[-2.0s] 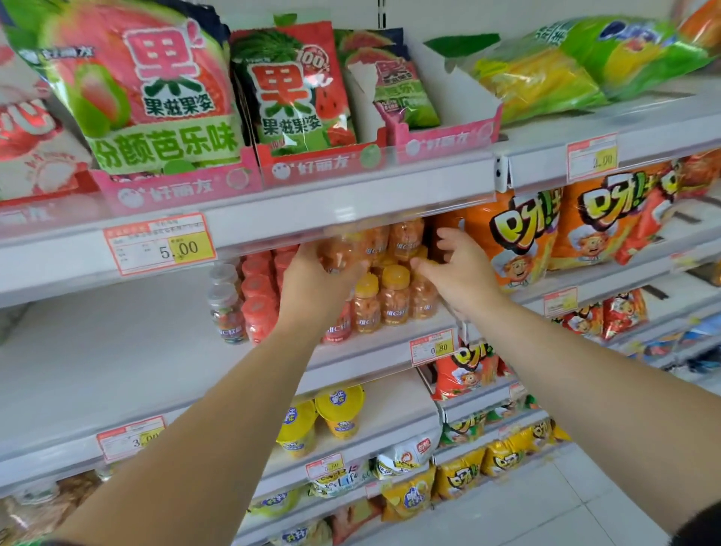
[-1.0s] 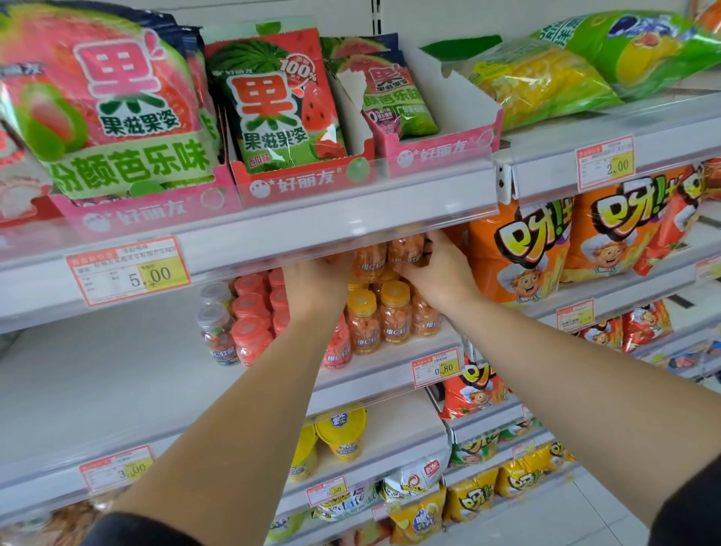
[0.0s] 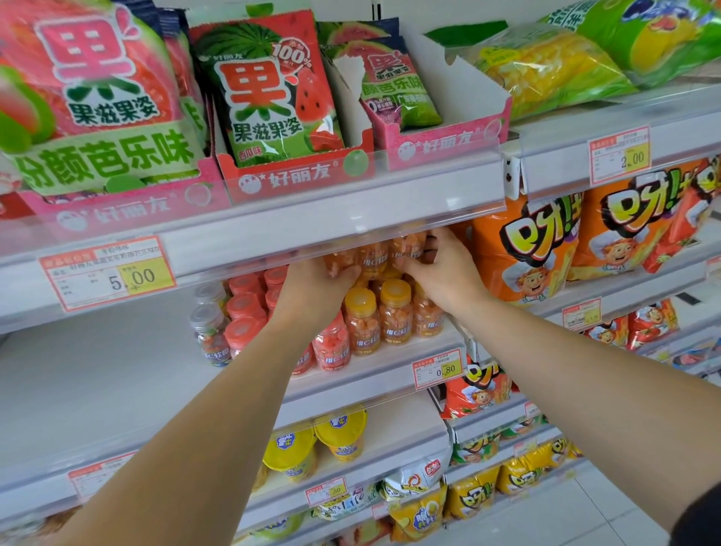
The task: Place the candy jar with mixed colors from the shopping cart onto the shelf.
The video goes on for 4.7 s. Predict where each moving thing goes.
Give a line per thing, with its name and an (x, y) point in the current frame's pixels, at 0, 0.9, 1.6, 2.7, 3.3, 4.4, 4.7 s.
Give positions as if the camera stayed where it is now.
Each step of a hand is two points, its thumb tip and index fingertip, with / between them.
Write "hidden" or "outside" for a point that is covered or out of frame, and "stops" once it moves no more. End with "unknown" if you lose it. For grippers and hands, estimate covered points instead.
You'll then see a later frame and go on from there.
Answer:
left hand: (356, 268)/(348, 244) (369, 262)/(365, 249) (365, 250)/(359, 232) (353, 277)/(351, 248) (359, 272)/(318, 265) stops
right hand: (395, 261)/(414, 232) (404, 251)/(420, 224) (409, 255)/(424, 227) (407, 253)/(426, 228) (407, 265)/(427, 241) stops

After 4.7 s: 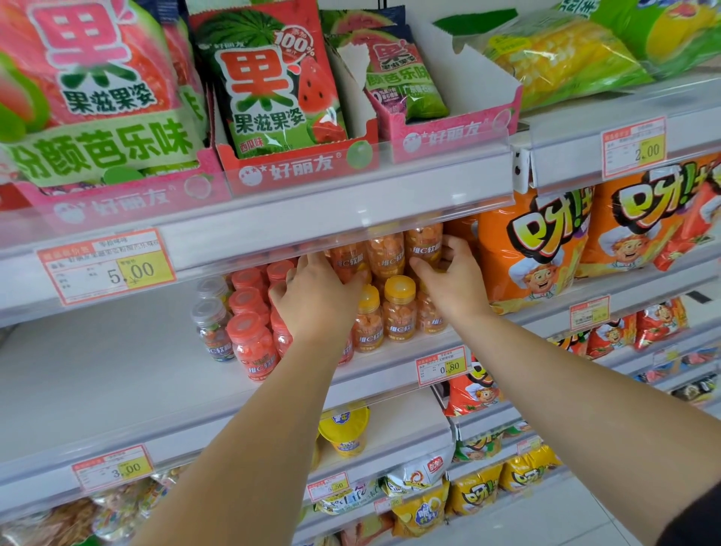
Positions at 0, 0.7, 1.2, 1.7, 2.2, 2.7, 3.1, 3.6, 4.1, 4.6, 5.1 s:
mixed-color candy jar: (213, 331) (213, 331) (213, 331) (213, 331) (208, 340) (230, 332) (226, 363) stops
mixed-color candy jar: (211, 292) (211, 292) (211, 292) (211, 292) (211, 292) (211, 292) (211, 292) (219, 305) (220, 316) (214, 337) (214, 337)
left hand: (358, 270)/(322, 259) (360, 274)/(320, 265) (317, 395)/(312, 346) outside/(107, 538) (116, 384)/(135, 367) (152, 393)/(170, 373) (159, 388)/(176, 370) (218, 321)/(210, 291) (233, 337)/(229, 310) (208, 336)/(220, 307) (241, 304)/(242, 294)
right hand: (412, 259)/(433, 240) (415, 265)/(440, 239) (388, 384)/(395, 353) (142, 516)/(130, 514) (191, 356)/(193, 324) (213, 319)/(209, 303) (207, 353)/(203, 334) (179, 345)/(208, 313) (187, 383)/(217, 329) (199, 373)/(223, 322) (203, 364)/(228, 318)

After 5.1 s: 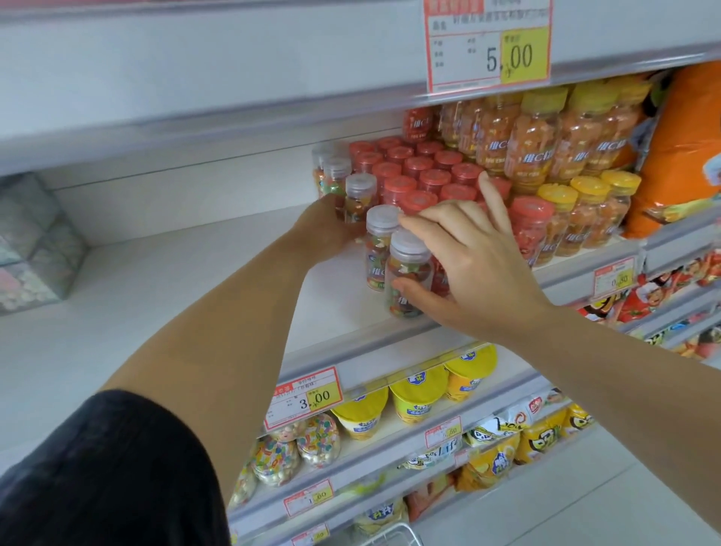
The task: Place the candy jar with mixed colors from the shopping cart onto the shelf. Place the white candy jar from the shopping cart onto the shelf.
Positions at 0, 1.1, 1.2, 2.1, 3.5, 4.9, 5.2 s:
mixed-color candy jar: (359, 203) (362, 227) (362, 227) (362, 227) (362, 227) hidden hidden
mixed-color candy jar: (335, 184) (341, 188) (342, 190) (352, 207) (352, 207) hidden hidden
mixed-color candy jar: (323, 171) (323, 171) (323, 171) (333, 172) (325, 196) hidden hidden
left hand: (369, 228)/(362, 219) (353, 212)/(339, 203) (354, 214)/(345, 203) (344, 198)/(330, 195) (300, 252)/(318, 226) outside outside
right hand: (394, 271)/(409, 220) (396, 270)/(409, 220) (395, 270)/(410, 221) (396, 274)/(408, 221) (400, 345)/(407, 298) outside outside

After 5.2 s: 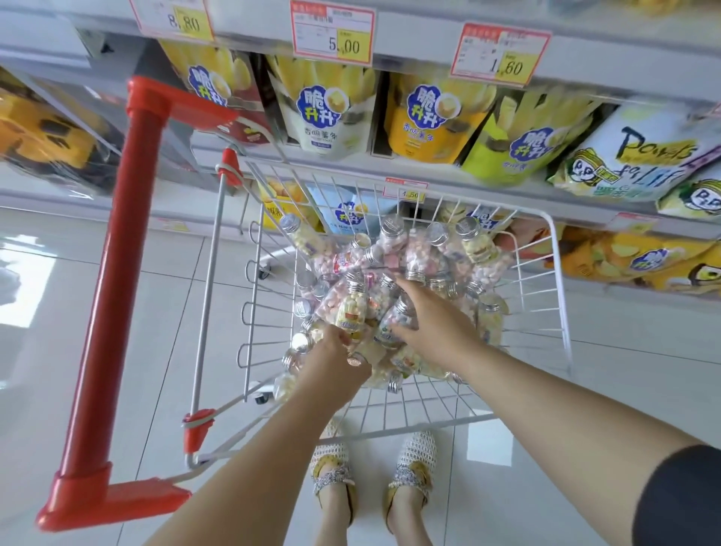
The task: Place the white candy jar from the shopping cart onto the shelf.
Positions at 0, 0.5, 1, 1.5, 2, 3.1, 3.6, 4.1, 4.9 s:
white candy jar with silver lid: (351, 307) (357, 300) (350, 315) (341, 295) (412, 170) hidden hidden hidden hidden
white candy jar with silver lid: (478, 243) (478, 243) (478, 243) (475, 242) (650, 118) hidden hidden hidden hidden
left hand: (364, 363)/(348, 341) (359, 323)/(338, 303) (370, 344)/(349, 341) (364, 305)/(353, 314) (436, 195)/(415, 198) unknown
right hand: (395, 325)/(398, 274) (421, 335)/(415, 311) (454, 314)/(452, 282) (463, 256)/(488, 241) (633, 112)/(565, 156) unknown

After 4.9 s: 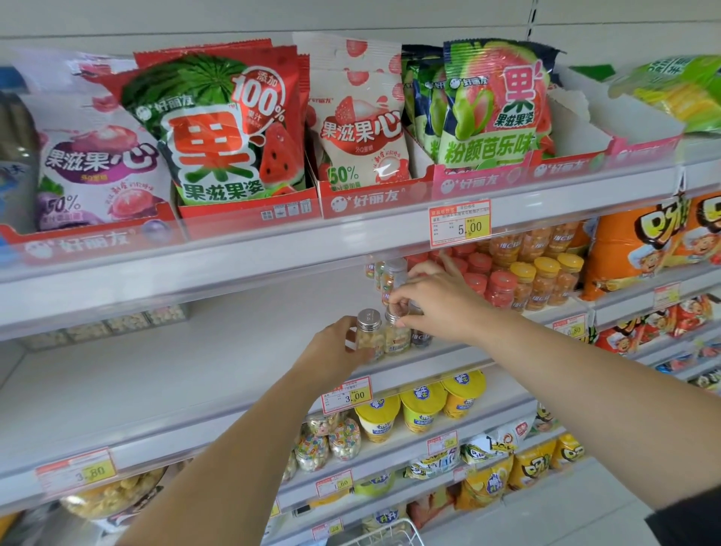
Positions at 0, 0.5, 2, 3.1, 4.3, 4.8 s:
white candy jar with silver lid: hidden hidden outside outside (324, 305) (354, 306)
white candy jar with silver lid: hidden hidden outside (406, 523) (378, 284) (386, 296)
left hand: (373, 349)/(366, 324) (375, 348)/(364, 322) outside outside (335, 294)/(329, 293) (368, 291)/(356, 301)
right hand: (394, 321)/(396, 313) (394, 327)/(385, 300) outside (426, 531)/(419, 530) (382, 284)/(382, 266) (377, 292)/(369, 289)

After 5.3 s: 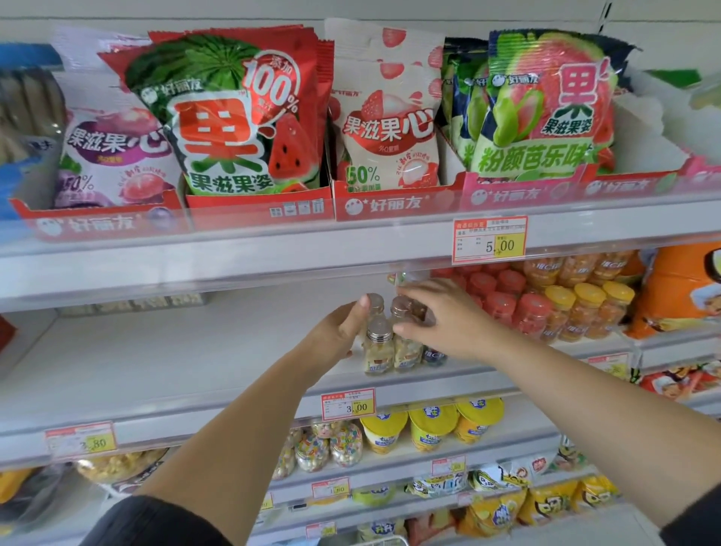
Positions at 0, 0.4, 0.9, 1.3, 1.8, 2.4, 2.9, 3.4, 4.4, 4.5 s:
white candy jar with silver lid: hidden hidden hidden hidden hidden outside outside outside (312, 329) (317, 317)
white candy jar with silver lid: outside outside outside outside outside outside outside outside (424, 315) (425, 293)
left hand: (372, 297)/(377, 307) (399, 371)/(379, 309) (389, 368)/(375, 313) (354, 362)/(345, 316) outside outside outside outside (287, 321)/(294, 333) (304, 312)/(301, 321)
right hand: (394, 328)/(396, 287) (408, 350)/(394, 290) (404, 353)/(398, 289) (420, 363)/(414, 330) outside outside outside outside (448, 323)/(453, 314) (439, 303)/(444, 292)

